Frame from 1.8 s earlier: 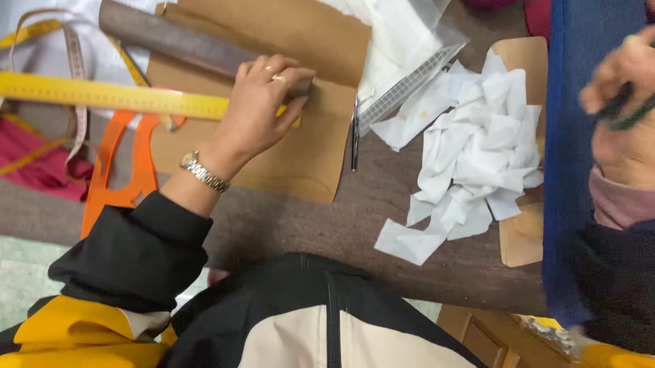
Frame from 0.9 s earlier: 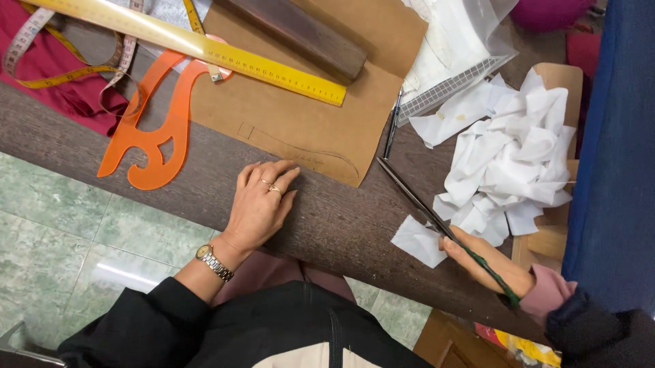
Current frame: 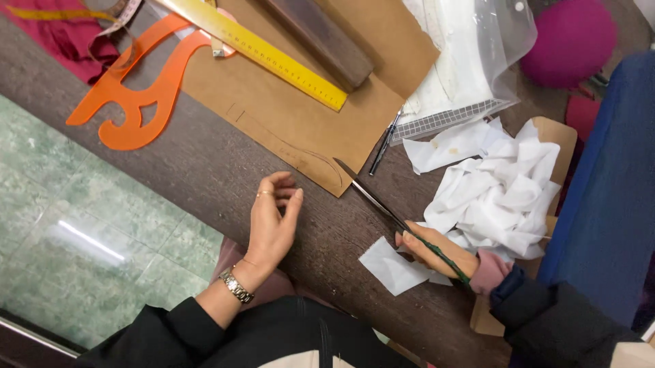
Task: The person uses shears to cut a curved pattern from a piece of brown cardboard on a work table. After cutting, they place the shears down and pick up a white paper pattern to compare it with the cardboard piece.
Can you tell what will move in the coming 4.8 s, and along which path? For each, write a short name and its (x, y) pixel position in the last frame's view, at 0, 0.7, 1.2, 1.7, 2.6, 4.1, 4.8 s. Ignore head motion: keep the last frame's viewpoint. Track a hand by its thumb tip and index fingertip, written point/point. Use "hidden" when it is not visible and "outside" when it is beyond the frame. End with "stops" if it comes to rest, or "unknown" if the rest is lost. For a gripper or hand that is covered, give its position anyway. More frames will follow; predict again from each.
large shears with green-wrapped handle: (399, 224) (392, 211) (388, 202) (388, 201) (361, 178) (390, 182) (195, 234)
left hand: (299, 195)/(290, 178) (327, 188)/(330, 195) (325, 188)/(328, 195) (323, 189)/(326, 196) (322, 189)/(325, 195) (248, 143)/(243, 148) (245, 96)/(249, 105)
right hand: (405, 232)/(402, 248) (405, 218)/(394, 236) (391, 217)/(389, 224) (391, 209)/(385, 217) (370, 185)/(373, 207) (392, 194)/(399, 209) (202, 240)/(168, 250)

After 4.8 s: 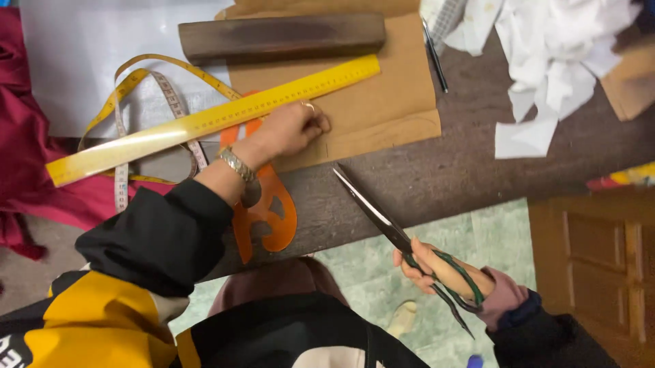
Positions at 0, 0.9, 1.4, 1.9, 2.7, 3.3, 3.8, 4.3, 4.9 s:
large shears with green-wrapped handle: (399, 240) (338, 228) (373, 249) (499, 161) (552, 142) (540, 133) (527, 110) (526, 105) (520, 106)
brown cardboard piece with drawn curved pattern: (381, 136) (381, 136) (386, 135) (392, 137) (373, 12) (362, 0) outside (363, 0) (371, 3)
left hand: (317, 129)/(325, 132) (339, 119)/(340, 124) (355, 135)/(342, 128) (361, 150)/(356, 135) (438, 73)/(424, 39) (443, 57)/(402, 12) (453, 53)/outside (443, 53)/(387, 6) (443, 53)/(396, 4)
right hand: (411, 238)/(394, 266) (339, 232)/(325, 255) (365, 265)/(369, 278) (457, 177)/(479, 172) (598, 176)/(528, 173) (608, 162)/(514, 161) (598, 139)/(500, 144) (589, 135)/(498, 135) (588, 130)/(494, 133)

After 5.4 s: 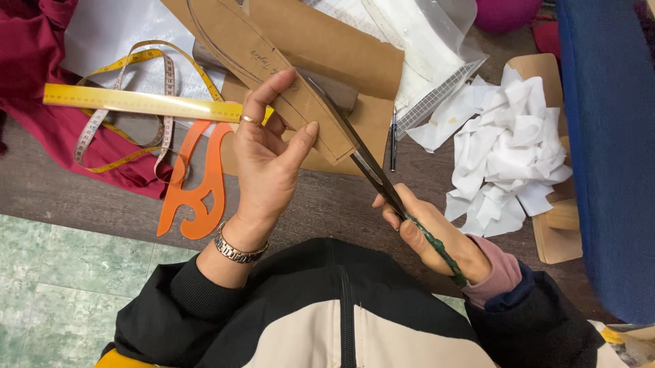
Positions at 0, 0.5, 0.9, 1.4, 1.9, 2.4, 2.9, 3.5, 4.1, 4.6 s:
brown cardboard piece with drawn curved pattern: (266, 66) (266, 67) (267, 67) (265, 67) (262, 65) (261, 65) (260, 66) (255, 60) stops
right hand: (407, 223)/(374, 206) (406, 225)/(376, 206) (406, 224)/(376, 207) (408, 223)/(375, 207) (408, 222)/(376, 207) (404, 223)/(377, 207) (400, 222)/(378, 208) (401, 222)/(382, 210) (397, 220)/(384, 216) (391, 214)/(387, 216)

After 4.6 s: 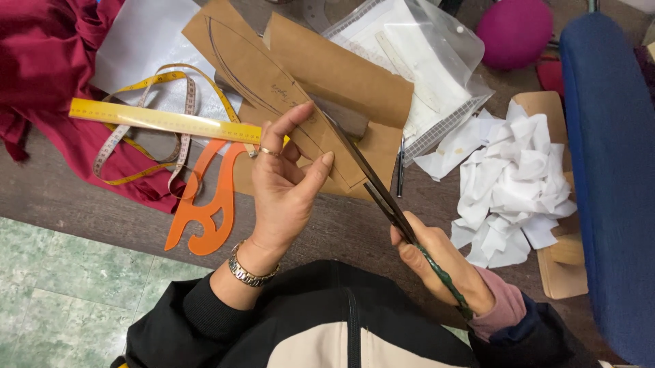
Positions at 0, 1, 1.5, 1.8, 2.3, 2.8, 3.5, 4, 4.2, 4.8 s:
brown cardboard piece with drawn curved pattern: (280, 98) (282, 97) (283, 98) (285, 99) (308, 110) (315, 119) (316, 119) (316, 119) (317, 120) (312, 120)
left hand: (330, 156)/(306, 113) (330, 153)/(307, 110) (329, 154)/(308, 111) (331, 154)/(310, 111) (345, 165)/(300, 101) (349, 171)/(305, 105) (349, 173)/(305, 108) (350, 173)/(307, 109) (350, 173)/(308, 109) (312, 127)/(287, 83)
right hand: (400, 246)/(396, 245) (400, 244)/(403, 252) (397, 242)/(401, 251) (396, 242)/(402, 252) (405, 240)/(385, 235) (400, 236)/(392, 241) (395, 232)/(395, 245) (395, 231)/(399, 245) (395, 231)/(401, 246) (399, 238)/(390, 244)

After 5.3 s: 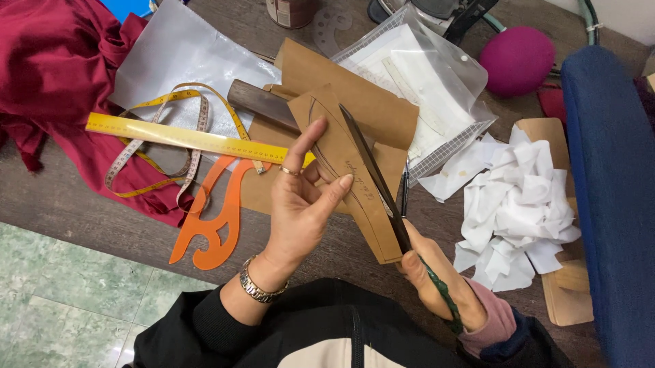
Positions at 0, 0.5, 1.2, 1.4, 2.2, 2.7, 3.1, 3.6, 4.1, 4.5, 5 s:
brown cardboard piece with drawn curved pattern: (349, 172) (351, 174) (352, 176) (352, 176) (353, 178) (355, 180) (355, 180) (355, 178) (355, 181) (355, 182) (354, 187)
left hand: (349, 179)/(321, 123) (352, 182)/(323, 126) (352, 184)/(325, 127) (352, 184)/(326, 128) (351, 188)/(327, 131) (350, 190)/(329, 133) (351, 191)/(328, 132) (351, 190)/(328, 132) (352, 193)/(329, 134) stops
right hand: (408, 255)/(373, 218) (407, 255)/(374, 218) (407, 253)/(375, 226) (405, 252)/(373, 225) (404, 252)/(398, 259) (407, 254)/(407, 264) (410, 258)/(408, 268) stops

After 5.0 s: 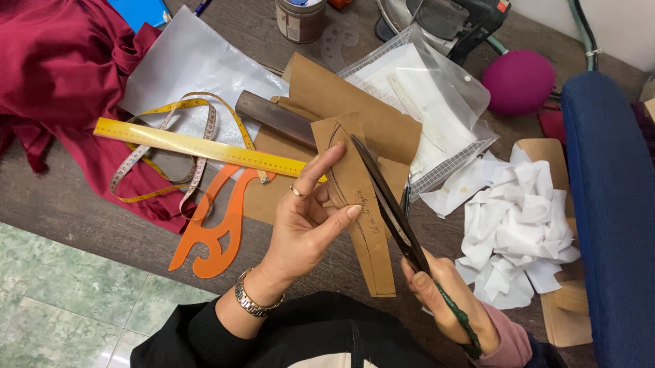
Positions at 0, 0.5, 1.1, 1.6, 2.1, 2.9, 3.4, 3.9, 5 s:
large shears with green-wrapped handle: (412, 251) (412, 252) (411, 242) (412, 241) (412, 239) (416, 238) (426, 198) (487, 189) (422, 209)
brown cardboard piece with drawn curved pattern: (361, 202) (360, 202) (368, 210) (369, 210) (368, 210) (363, 210) (370, 228) (370, 165) (287, 132)
left hand: (357, 211)/(338, 153) (357, 211)/(338, 150) (364, 219)/(344, 151) (365, 220)/(345, 152) (364, 220)/(346, 153) (360, 220)/(347, 154) (345, 232)/(387, 171) (366, 220)/(367, 202) (333, 159)/(315, 129)
right hand: (417, 275)/(415, 288) (419, 276)/(415, 287) (420, 269)/(407, 274) (418, 267)/(413, 275) (418, 265)/(413, 275) (423, 266)/(414, 275) (403, 223)/(405, 236) (443, 192)/(438, 189) (411, 226)/(400, 232)

